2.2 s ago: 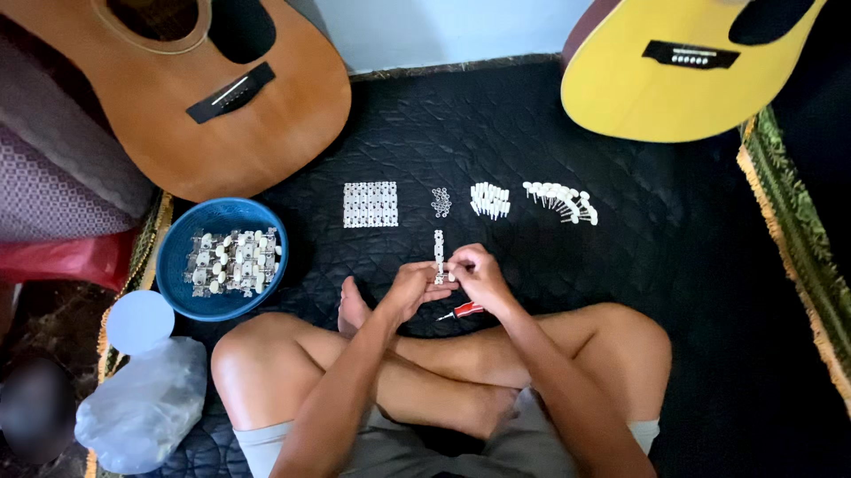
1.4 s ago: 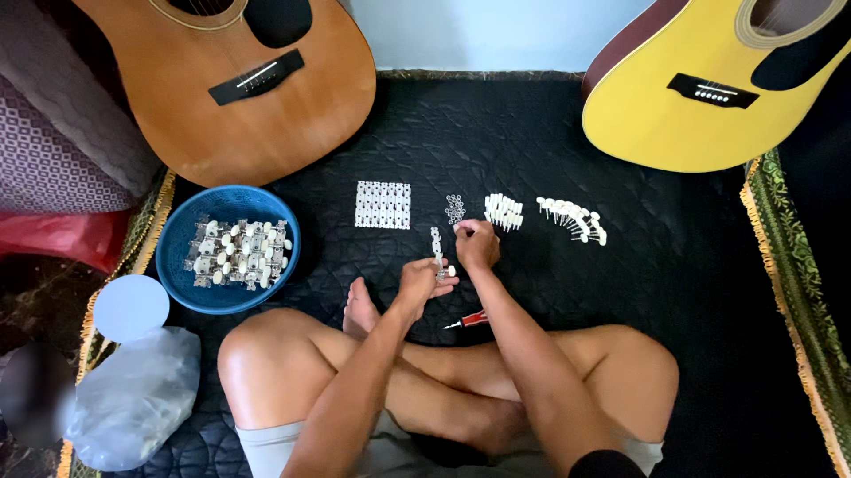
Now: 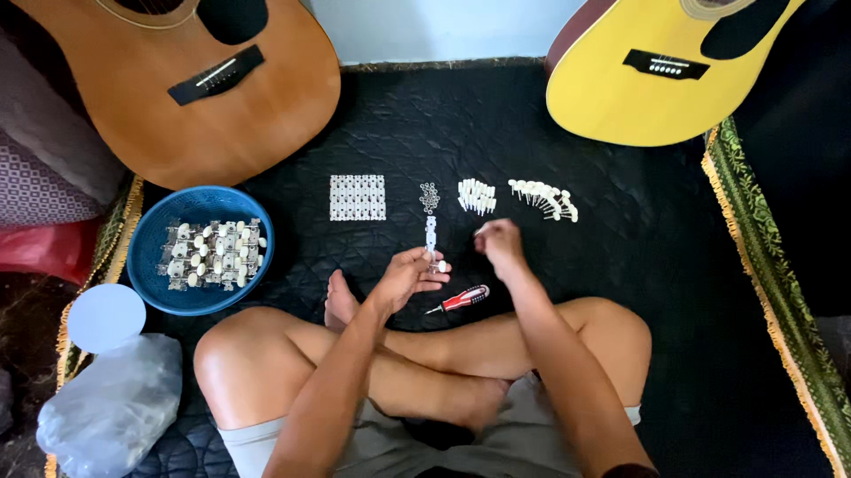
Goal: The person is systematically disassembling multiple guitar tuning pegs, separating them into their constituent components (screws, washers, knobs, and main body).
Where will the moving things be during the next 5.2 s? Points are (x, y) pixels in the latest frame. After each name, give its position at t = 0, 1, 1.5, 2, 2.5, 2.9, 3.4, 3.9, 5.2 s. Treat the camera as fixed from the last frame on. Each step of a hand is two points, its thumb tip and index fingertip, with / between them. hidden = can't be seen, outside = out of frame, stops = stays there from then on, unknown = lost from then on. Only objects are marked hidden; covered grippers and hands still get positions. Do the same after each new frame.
metal tuner base plate: (431, 242) (424, 237) (430, 249) (441, 259) (432, 253) stops
white tuner string post: (480, 232) (486, 218) stops
white tuning knob with shaft: (439, 266) (436, 259) (437, 267) (456, 265) (565, 208) (562, 214) (569, 216) (568, 215) (567, 223)
left hand: (432, 253)/(444, 257) (424, 246)/(435, 245) (432, 256)/(439, 256) (446, 267)/(452, 270) (441, 260)/(446, 266) stops
right hand: (483, 231)/(477, 231) (489, 216)/(495, 214) (441, 265)/(438, 270) (462, 271)/(453, 257) (566, 208)/(559, 197) (569, 217)/(565, 206) (580, 217)/(575, 208) (575, 223)/(576, 213) (444, 273)/(443, 274)

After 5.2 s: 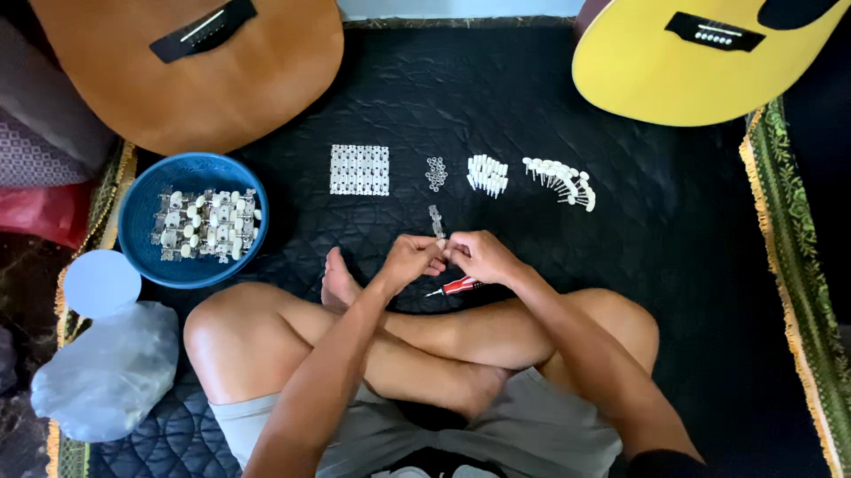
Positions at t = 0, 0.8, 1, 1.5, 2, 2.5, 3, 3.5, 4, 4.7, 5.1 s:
metal tuner base plate: (437, 228) (395, 172) stops
three-knob tuning peg assembly: hidden hidden hidden hidden hidden hidden (152, 258) (239, 225) (450, 250) (439, 251) (437, 249)
left hand: (444, 246)/(448, 250) (380, 219)/(390, 222) (378, 220)/(388, 222) (375, 224)/(388, 226) (397, 218)/(407, 223) (381, 219)/(392, 217) (376, 215)/(389, 211) (391, 212)/(397, 222) (421, 225)/(443, 231) (446, 242)/(452, 245) (442, 242)/(450, 243)
right hand: (449, 257)/(449, 258) (395, 193)/(402, 193) (389, 191)/(398, 192) (383, 188)/(392, 190) (231, 221)/(226, 221) (143, 260)/(119, 247) (158, 264)/(137, 251) (262, 229)/(265, 217) (473, 230)/(476, 240) (465, 230)/(458, 232) (455, 241)/(453, 226)

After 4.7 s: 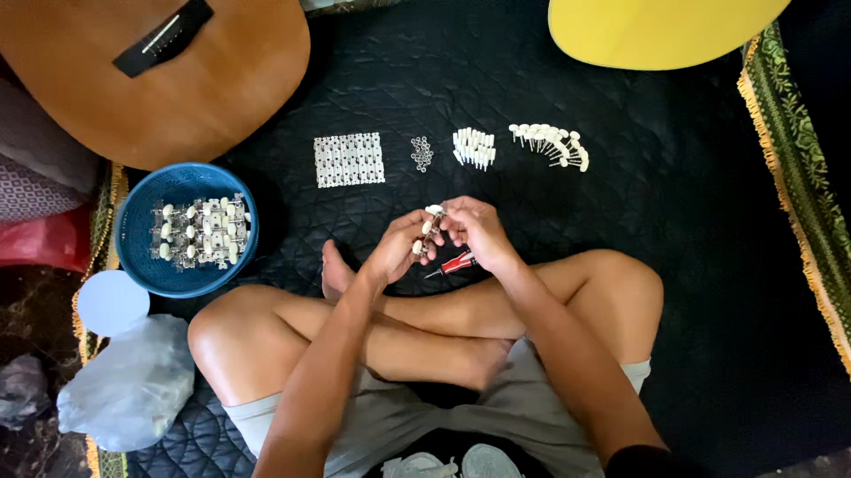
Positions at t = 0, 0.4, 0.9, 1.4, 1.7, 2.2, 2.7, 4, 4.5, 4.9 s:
three-knob tuning peg assembly: (428, 230) (425, 228) (425, 228) (431, 208) (420, 220) (407, 216) stops
stars-and-stripes screwdriver: (455, 264) (455, 264) (455, 264) (455, 264) (455, 264) (457, 264) (455, 226) (438, 227) stops
left hand: (433, 220)/(440, 223) (430, 220)/(437, 221) (427, 222)/(436, 213) (398, 196)/(432, 191) (395, 197)/(405, 186) (404, 202)/(405, 186) (408, 209)/(413, 192) stops
right hand: (452, 205)/(445, 209) (441, 218)/(438, 203) (438, 220)/(436, 200) (445, 210)/(452, 213) (422, 231)/(431, 237) (465, 273)/(462, 253) (460, 240)/(460, 225) (445, 230)/(442, 236) (440, 235)/(439, 221) (436, 239)/(436, 222)

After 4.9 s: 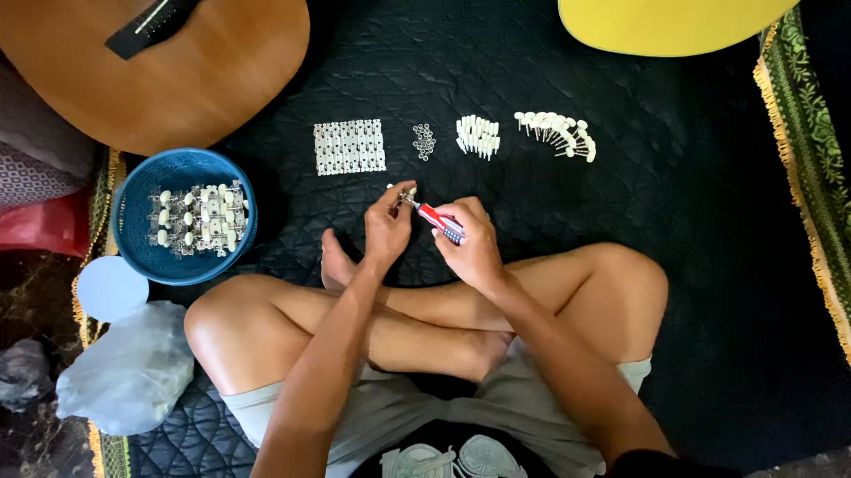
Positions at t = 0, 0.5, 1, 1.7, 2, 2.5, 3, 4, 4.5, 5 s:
right hand: (435, 230)/(435, 212) (438, 225)/(450, 206) (445, 217)/(455, 201) (446, 220)/(453, 202) (456, 211)/(452, 206) (451, 211)/(445, 211) (441, 224)/(448, 206) (447, 219)/(446, 205) (451, 217)/(450, 206) (452, 212)/(448, 207)

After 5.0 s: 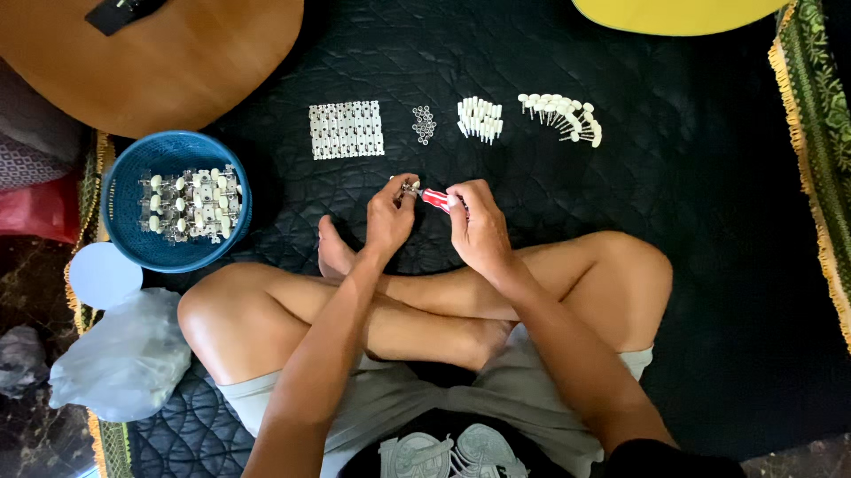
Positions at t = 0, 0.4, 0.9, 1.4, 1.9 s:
right hand: (453, 197)/(449, 192) (440, 205)/(444, 193) stops

